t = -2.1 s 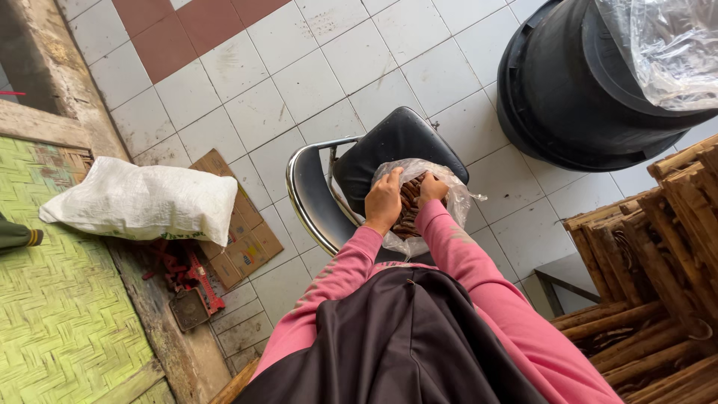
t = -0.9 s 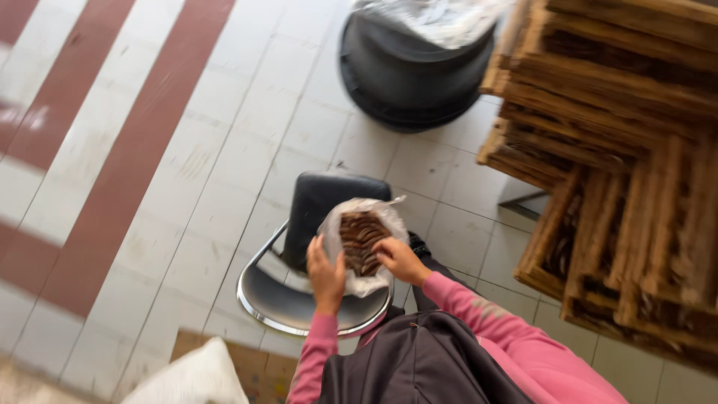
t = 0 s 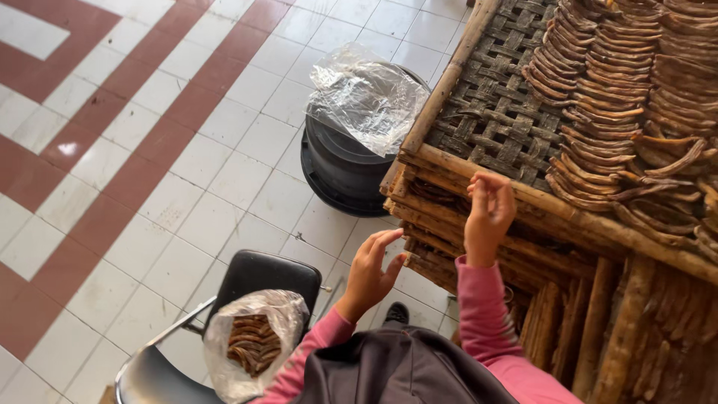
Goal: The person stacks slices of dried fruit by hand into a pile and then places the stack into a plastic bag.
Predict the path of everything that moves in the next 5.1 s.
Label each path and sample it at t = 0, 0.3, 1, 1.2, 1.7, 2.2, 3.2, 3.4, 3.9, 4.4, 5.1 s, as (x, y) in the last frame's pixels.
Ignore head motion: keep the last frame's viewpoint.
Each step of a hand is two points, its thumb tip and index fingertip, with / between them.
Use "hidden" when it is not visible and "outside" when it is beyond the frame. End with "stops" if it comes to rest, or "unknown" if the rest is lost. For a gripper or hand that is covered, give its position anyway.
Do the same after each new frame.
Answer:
stack of dried banana slices: hidden hidden hidden hidden hidden (536, 69) (500, 55) (493, 65) (489, 64) (492, 65) (498, 49)
left hand: (404, 254)/(400, 231) (495, 201)/(494, 173) (488, 12)/(506, 5) (475, 21)/(507, 4) (477, 17)/(516, 1) (522, 22)/(573, 27) (488, 26)/(541, 13) (474, 21)/(523, 1) (468, 19)/(516, 0) (472, 21)/(520, 4) (484, 23)/(536, 14)
right hand: (479, 180)/(477, 178) (561, 148)/(562, 144) (530, 81)/(535, 68) (526, 84)/(533, 73) (532, 66)/(534, 56) (540, 56)/(536, 50) (514, 51)/(518, 40) (559, 37)/(562, 32) (531, 77)/(541, 67) (567, 23)/(572, 19) (510, 42)/(515, 33)

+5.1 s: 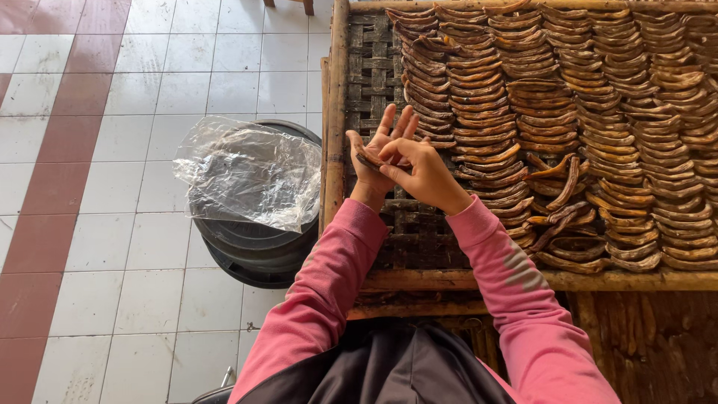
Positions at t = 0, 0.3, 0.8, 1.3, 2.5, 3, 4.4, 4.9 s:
left hand: (344, 130)/(394, 106) (350, 127)/(402, 109) (343, 136)/(392, 107) (336, 137)/(383, 106) (345, 132)/(398, 108) (341, 126)/(370, 97) (343, 125)/(381, 98) (320, 130)/(352, 97)
right hand: (381, 169)/(382, 158) (385, 171)/(385, 157) (383, 171)/(385, 160) (428, 137)/(427, 131) (395, 169)/(389, 159) (429, 137)/(430, 127) (387, 155)/(385, 143) (414, 137)/(419, 130)

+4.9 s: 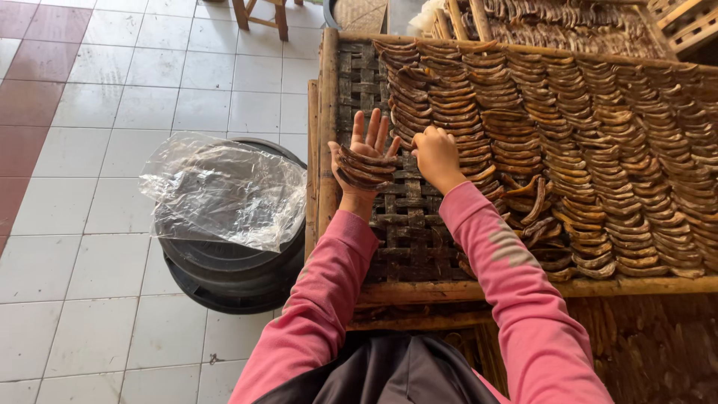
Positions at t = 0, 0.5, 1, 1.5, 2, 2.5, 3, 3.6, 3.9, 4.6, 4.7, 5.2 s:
right hand: (411, 152)/(416, 146) (421, 135)/(422, 128) (380, 156)/(379, 153) (418, 141)/(419, 134) (416, 148)/(418, 142) (379, 145)/(378, 135) (382, 138)/(380, 132) (407, 139)/(409, 132) (408, 115)/(402, 109) (383, 147)/(380, 138) stops

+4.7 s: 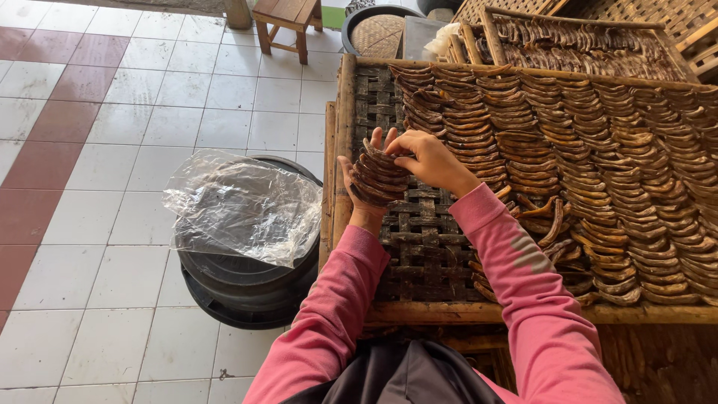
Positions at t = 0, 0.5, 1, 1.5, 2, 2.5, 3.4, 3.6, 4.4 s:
right hand: (396, 163)/(391, 153) (398, 165)/(390, 158) (396, 170)/(390, 157) (394, 176)/(386, 158) (392, 169)/(387, 154) (422, 127)/(420, 121) (421, 133)/(422, 124) (405, 144)/(400, 134) (425, 137)/(427, 130)

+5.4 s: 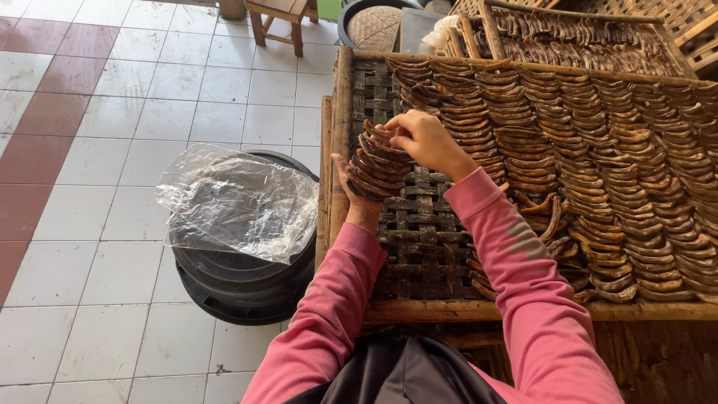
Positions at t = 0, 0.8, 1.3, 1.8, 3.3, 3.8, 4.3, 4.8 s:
stack of dried banana slices: (378, 165) (380, 163) (357, 179) (281, 331) outside outside outside outside
single dried banana slice: hidden (423, 122) (402, 117) (298, 182) outside hidden hidden hidden
left hand: (331, 154)/(379, 127) (330, 154)/(375, 123) (296, 175)/(344, 129) (202, 362)/(247, 282) outside outside outside outside
right hand: (392, 143)/(389, 129) (422, 133)/(426, 125) (416, 125)/(411, 122) (324, 199)/(310, 185) outside outside outside outside

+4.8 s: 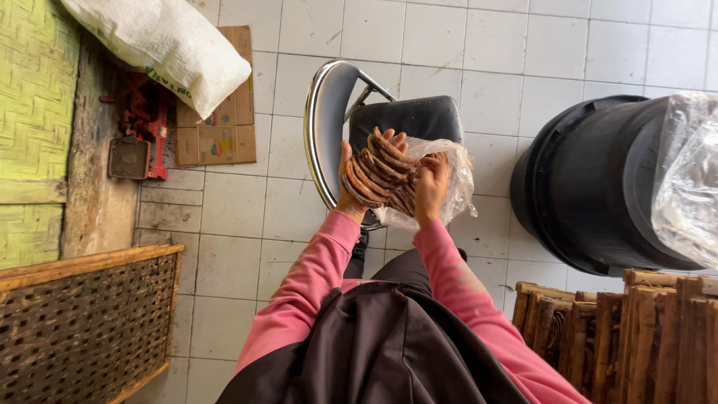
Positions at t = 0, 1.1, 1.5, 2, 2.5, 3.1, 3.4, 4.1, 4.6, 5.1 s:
stack of dried banana slices: (378, 169) (363, 141) (362, 148) (367, 151) (381, 170) (338, 152) (336, 154) (343, 157) (349, 167) (367, 179)
left hand: (342, 140)/(390, 131) (325, 114)/(376, 100) (324, 120)/(375, 109) (332, 120)/(384, 111) (349, 132)/(398, 140) (299, 125)/(351, 113) (299, 128)/(349, 115) (308, 129)/(357, 119) (316, 138)/(365, 130) (335, 147)/(383, 142)
right hand: (424, 166)/(422, 160) (397, 180)/(395, 174) (377, 174)/(381, 171) (413, 157)/(414, 150) (396, 147)/(403, 136) (399, 157)/(399, 151) (386, 165)/(391, 159) (368, 154)/(368, 150) (374, 162)/(372, 150) (414, 167)/(414, 158)

